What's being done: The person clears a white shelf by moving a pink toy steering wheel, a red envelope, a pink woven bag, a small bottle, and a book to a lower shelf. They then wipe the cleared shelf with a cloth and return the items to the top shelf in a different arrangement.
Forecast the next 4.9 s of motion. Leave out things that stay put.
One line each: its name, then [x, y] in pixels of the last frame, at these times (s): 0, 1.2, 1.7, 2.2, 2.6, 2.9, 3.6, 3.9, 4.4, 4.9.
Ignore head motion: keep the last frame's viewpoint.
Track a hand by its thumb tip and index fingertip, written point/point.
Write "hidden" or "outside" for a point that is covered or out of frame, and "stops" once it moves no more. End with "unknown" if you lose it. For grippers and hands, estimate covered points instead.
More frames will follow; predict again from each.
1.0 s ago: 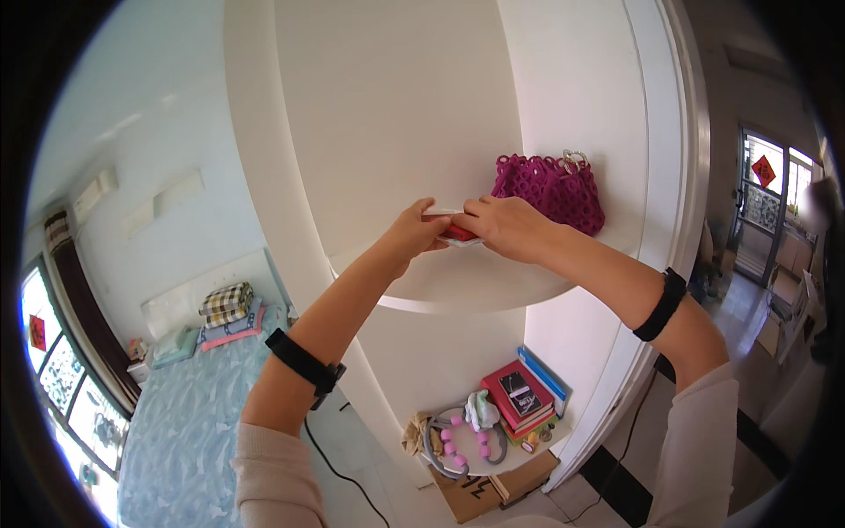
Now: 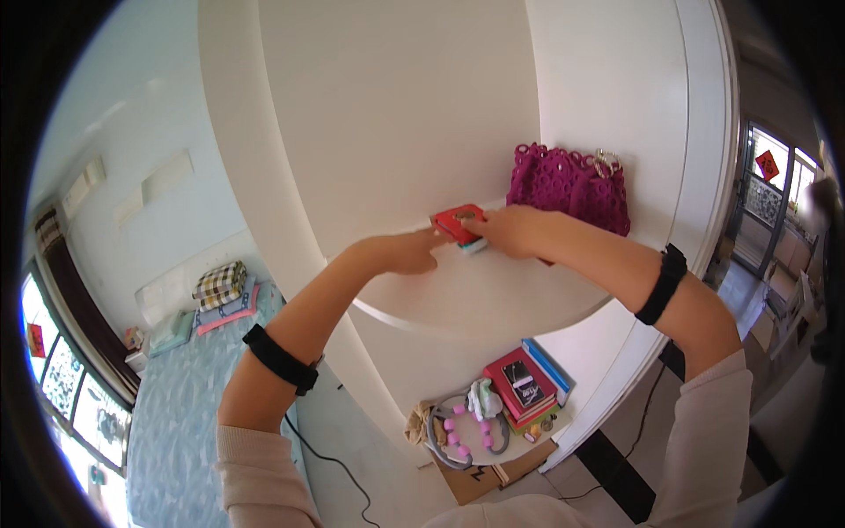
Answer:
stack of red envelopes and booklets: [459, 224] hidden hidden hidden hidden hidden [472, 247] stops
gray ring massager with pink rollers: [466, 432] [466, 432] [464, 429] [460, 414] [424, 426] [437, 435] [487, 416] [495, 322] [450, 223] [456, 234]
white and green cloth: [483, 399] [483, 396] [485, 396] [524, 414] [478, 424] [466, 420] stops
left hand: [427, 267]/[452, 239] [486, 467]/[483, 460] [453, 454]/[446, 454] [445, 429]/[447, 436] [399, 452]/[404, 459] [384, 456]/[401, 464] [412, 473]/[424, 459] [393, 417]/[403, 368] [383, 232]/[380, 250] [407, 264]/[377, 240]
right hand: [499, 239]/[465, 222] [479, 414]/[492, 390] [489, 413]/[500, 396] [515, 433]/[532, 419] [481, 435]/[495, 418] [487, 441]/[484, 436] [578, 439]/[577, 408] [630, 334]/[610, 308] [520, 207]/[523, 220] [519, 212]/[522, 222]

